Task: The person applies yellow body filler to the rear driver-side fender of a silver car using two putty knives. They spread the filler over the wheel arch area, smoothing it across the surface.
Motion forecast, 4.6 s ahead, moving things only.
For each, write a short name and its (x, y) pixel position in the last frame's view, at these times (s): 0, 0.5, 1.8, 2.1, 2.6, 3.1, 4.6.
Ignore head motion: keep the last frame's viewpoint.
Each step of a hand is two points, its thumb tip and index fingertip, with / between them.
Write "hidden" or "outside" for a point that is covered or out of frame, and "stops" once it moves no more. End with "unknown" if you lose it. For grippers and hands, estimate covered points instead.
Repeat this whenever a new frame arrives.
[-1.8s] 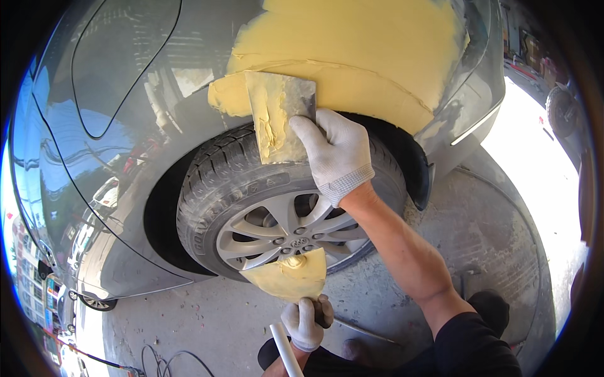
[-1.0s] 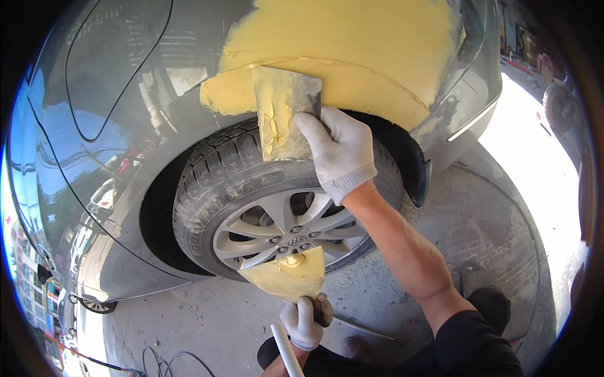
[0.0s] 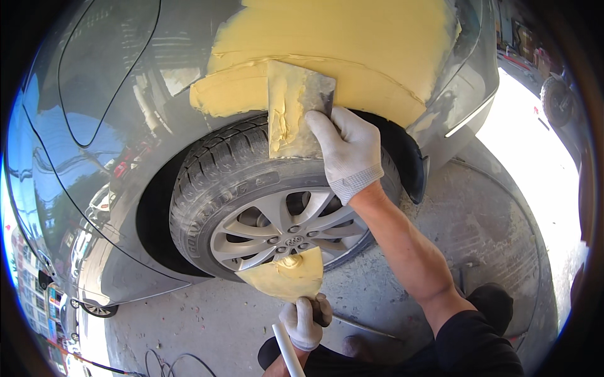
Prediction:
rectangular metal filler spreader: (298, 110) (311, 109) (336, 110) (341, 111) (349, 114) (357, 114) (375, 121)
right hand: (311, 117)/(324, 139) (322, 117)/(331, 141) (347, 118)/(355, 144) (352, 119)/(358, 144) (361, 121)/(367, 147) (367, 123)/(375, 150) (384, 128)/(383, 150)

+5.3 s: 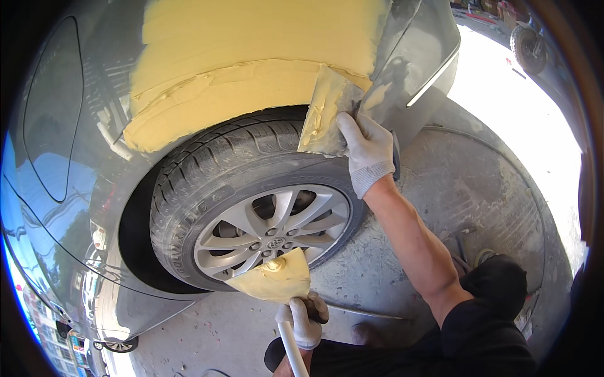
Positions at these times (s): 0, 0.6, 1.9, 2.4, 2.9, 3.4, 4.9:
rectangular metal filler spreader: (330, 112) (341, 114) (357, 121) (362, 119) (370, 125) (380, 171) (441, 137)
wide putty knife with handle: (279, 280) (279, 280) (282, 278) (285, 276) (285, 275) (312, 258) (358, 213)
left hand: (289, 292)/(313, 298) (289, 292)/(311, 297) (290, 292)/(313, 295) (293, 290)/(314, 293) (293, 288)/(315, 292) (308, 272)/(329, 288) (358, 235)/(370, 247)
right hand: (340, 117)/(348, 142) (351, 119)/(351, 139) (367, 122)/(363, 140) (370, 124)/(367, 141) (381, 131)/(372, 132) (378, 157)/(376, 171) (437, 151)/(429, 136)

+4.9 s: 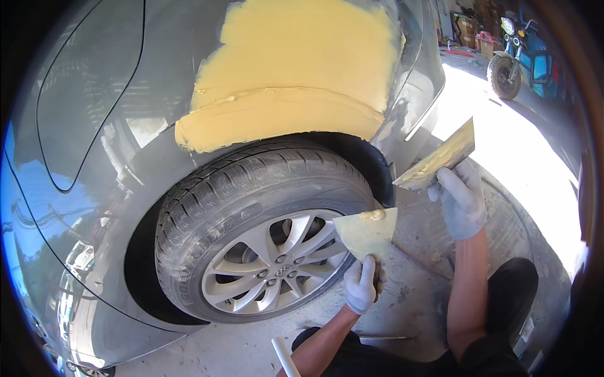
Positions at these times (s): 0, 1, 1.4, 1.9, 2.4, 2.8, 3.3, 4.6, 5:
rectangular metal filler spreader: (442, 158) (245, 168) (269, 183) (336, 182) (388, 162) (400, 151) (364, 95) (215, 74) (221, 73)
wide putty knife with handle: (367, 236) (386, 232) (393, 231) (380, 251) (391, 236) (390, 234) (394, 232) stops
left hand: (369, 254)/(379, 266) (383, 261)/(389, 272) (383, 259)/(389, 269) (384, 257)/(390, 267) (392, 253)/(397, 264) (390, 251)/(396, 262) (395, 251)/(401, 262) stops
right hand: (441, 169)/(432, 159) (255, 165)/(262, 169) (282, 177)/(292, 187) (354, 178)/(361, 181) (399, 153)/(392, 152) (408, 140)/(396, 133) (391, 92)/(368, 84) (247, 72)/(214, 71) (246, 76)/(213, 75)

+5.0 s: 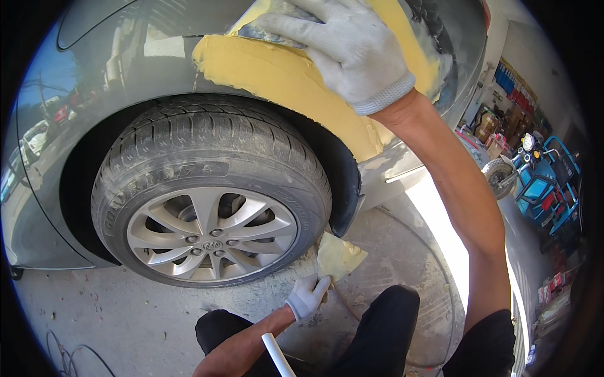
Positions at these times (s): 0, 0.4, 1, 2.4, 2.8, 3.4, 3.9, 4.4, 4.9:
rectangular metal filler spreader: (281, 19) (290, 23) (315, 28) (354, 44) (358, 48) (369, 57) (375, 65) (380, 72) (386, 79)
right hand: (300, 36)/(274, 15) (307, 41)/(286, 22) (331, 47)/(301, 28) (359, 70)/(336, 48) (375, 78)/(336, 57) (383, 90)/(348, 66) (389, 97)/(356, 73) (392, 104)/(365, 82) (393, 109)/(370, 88)

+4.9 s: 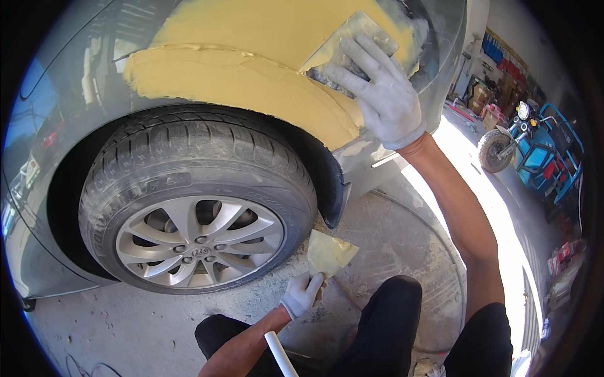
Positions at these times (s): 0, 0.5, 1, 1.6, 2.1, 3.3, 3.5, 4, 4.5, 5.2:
rectangular metal filler spreader: (350, 54) (354, 61) (362, 68) (366, 75) (371, 83) (379, 99) (380, 101) (382, 108) (385, 116) (393, 130)
right hand: (365, 87)/(332, 67) (366, 89)/(336, 75) (371, 97)/(343, 79) (375, 104)/(348, 87) (377, 110)/(353, 92) (381, 126)/(361, 110) (382, 128)/(361, 112) (385, 135)/(364, 118) (386, 143)/(366, 125) (395, 154)/(378, 139)

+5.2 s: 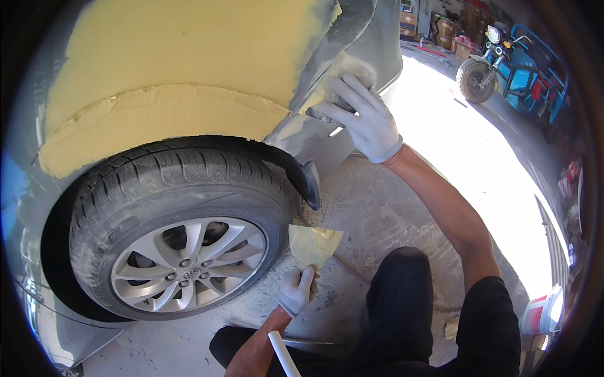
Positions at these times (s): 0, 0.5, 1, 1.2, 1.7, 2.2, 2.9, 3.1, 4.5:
rectangular metal filler spreader: (338, 89) (346, 176) (323, 217) (324, 227) (341, 204) (328, 228) (327, 228) (334, 220) (347, 200)
wide putty knife with handle: (312, 247) (301, 244) (288, 248) (286, 246) (263, 246) (285, 247) (273, 245) (261, 241) (263, 237)
left hand: (310, 266)/(317, 278) (296, 265)/(308, 276) (282, 270)/(298, 285) (281, 269)/(296, 285) (260, 268)/(282, 284) (280, 268)/(293, 283) (270, 264)/(284, 282) (262, 262)/(280, 275) (275, 266)/(283, 265)
right hand: (349, 115)/(323, 104) (368, 186)/(353, 168) (346, 217)/(327, 204) (338, 230)/(322, 218) (356, 204)/(349, 201) (346, 231)/(331, 220) (342, 226)/(334, 221) (347, 213)/(340, 213) (359, 196)/(351, 194)

